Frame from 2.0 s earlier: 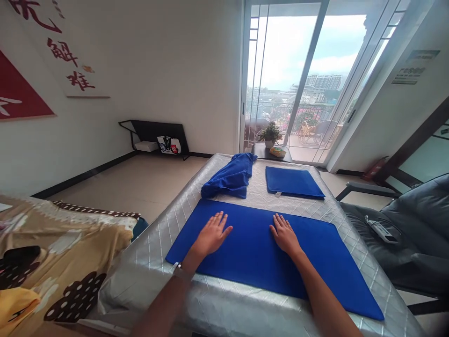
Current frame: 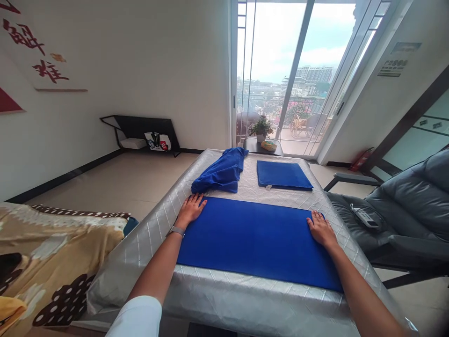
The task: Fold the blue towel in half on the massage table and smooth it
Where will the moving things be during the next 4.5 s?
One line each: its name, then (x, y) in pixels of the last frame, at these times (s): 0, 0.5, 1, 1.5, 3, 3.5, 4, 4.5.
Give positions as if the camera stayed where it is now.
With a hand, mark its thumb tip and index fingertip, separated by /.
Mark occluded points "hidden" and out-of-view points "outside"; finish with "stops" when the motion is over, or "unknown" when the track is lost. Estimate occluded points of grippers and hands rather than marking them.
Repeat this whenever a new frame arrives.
left hand: (205, 202)/(203, 194) (221, 207)/(220, 199) (243, 220)/(242, 208) (243, 219)/(242, 207) (246, 214)/(244, 204) (253, 212)/(250, 203) (205, 204)/(201, 196) (248, 215)/(246, 206)
right hand: (308, 219)/(312, 212) (319, 237)/(320, 222) unknown

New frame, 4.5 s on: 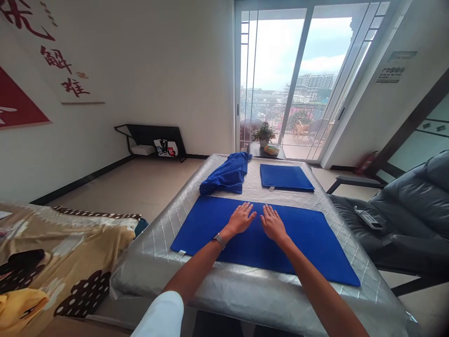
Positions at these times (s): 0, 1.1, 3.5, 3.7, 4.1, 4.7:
blue towel with white tag: (261, 235) (261, 235) (261, 235) (259, 234) (234, 227) (212, 228)
left hand: (253, 214)/(251, 206) (248, 241)/(248, 225) (346, 289)/(344, 284) (307, 261)/(310, 254) (208, 244)/(212, 237) (177, 244)/(179, 245)
right hand: (264, 217)/(265, 208) (262, 244)/(265, 230) (322, 212)/(321, 212) (310, 204)/(314, 209) (243, 183)/(248, 188) (205, 197)/(201, 195)

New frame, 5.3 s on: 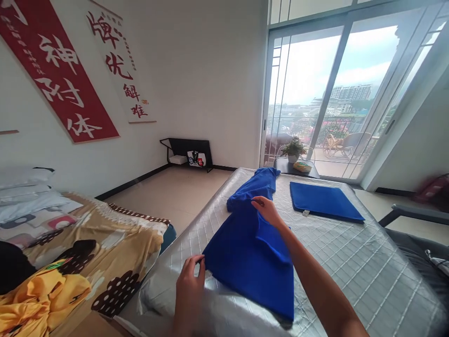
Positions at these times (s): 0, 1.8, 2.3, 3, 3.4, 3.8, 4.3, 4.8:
blue towel with white tag: (251, 257) outside outside (297, 273) (299, 274) (303, 273) (304, 274) (320, 307)
left hand: (203, 259)/(204, 257) (277, 251)/(277, 248) (336, 324)/(360, 334) (246, 281)/(251, 279) (251, 275)/(254, 269) (257, 261)/(258, 256) (256, 243)/(254, 235) (262, 223)/(256, 215)
right hand: (251, 202)/(250, 201) outside outside outside outside outside outside outside/(426, 274)

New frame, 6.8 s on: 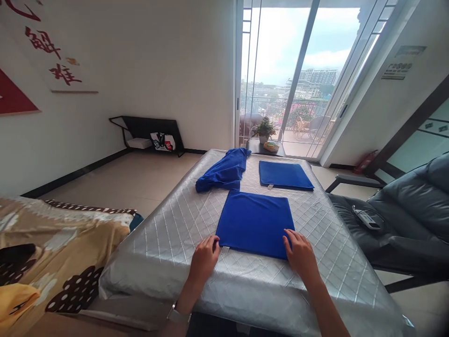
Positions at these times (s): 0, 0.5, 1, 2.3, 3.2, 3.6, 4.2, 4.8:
left hand: (217, 243)/(221, 242) (262, 236)/(265, 233) (256, 241)/(252, 224) (282, 223)/(276, 212) (239, 223)/(229, 210) (272, 209)/(266, 199) (239, 199)/(231, 192) (257, 197)/(248, 189)
right hand: (285, 238)/(283, 231) (280, 243)/(285, 230) (280, 243)/(285, 230) (278, 224)/(283, 214) (276, 206)/(280, 199) stops

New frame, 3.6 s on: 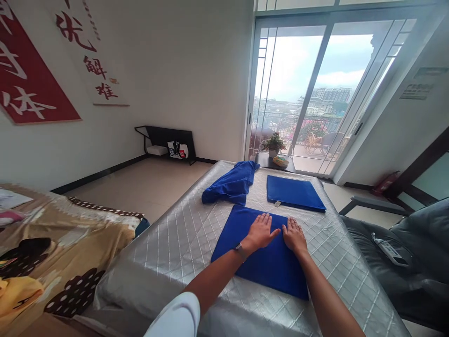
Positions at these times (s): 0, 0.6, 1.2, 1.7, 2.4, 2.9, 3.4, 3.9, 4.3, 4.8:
left hand: (278, 229)/(272, 217) (244, 213)/(237, 205) (262, 214)/(254, 204) (255, 216)/(249, 207) (267, 223)/(264, 210) (260, 239)/(254, 226) (238, 245)/(231, 229) (284, 271)/(281, 249) (231, 255)/(225, 234) (230, 255)/(224, 235)
right hand: (284, 226)/(289, 219) (284, 226)/(289, 219) (283, 228)/(289, 221) (284, 229)/(288, 221) (285, 246)/(289, 235) (285, 246)/(289, 235) (285, 262)/(289, 247) (284, 273)/(290, 257) (286, 272)/(290, 256) unknown

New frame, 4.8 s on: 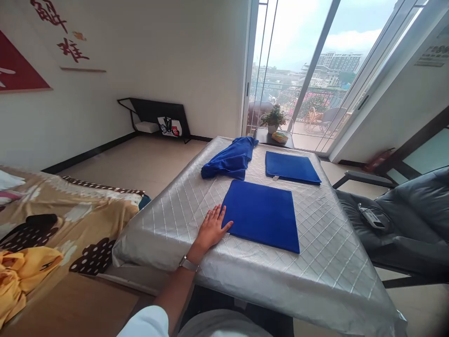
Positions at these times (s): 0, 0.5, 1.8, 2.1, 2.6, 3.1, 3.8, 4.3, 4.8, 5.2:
left hand: (232, 222)/(225, 206) (232, 222)/(226, 206) (236, 227)/(229, 208) (238, 229)/(230, 208) (242, 229)/(231, 208) (281, 222)/(278, 208) (242, 221)/(237, 204) (289, 234)/(287, 216) (237, 220)/(232, 205) (235, 223)/(230, 206)

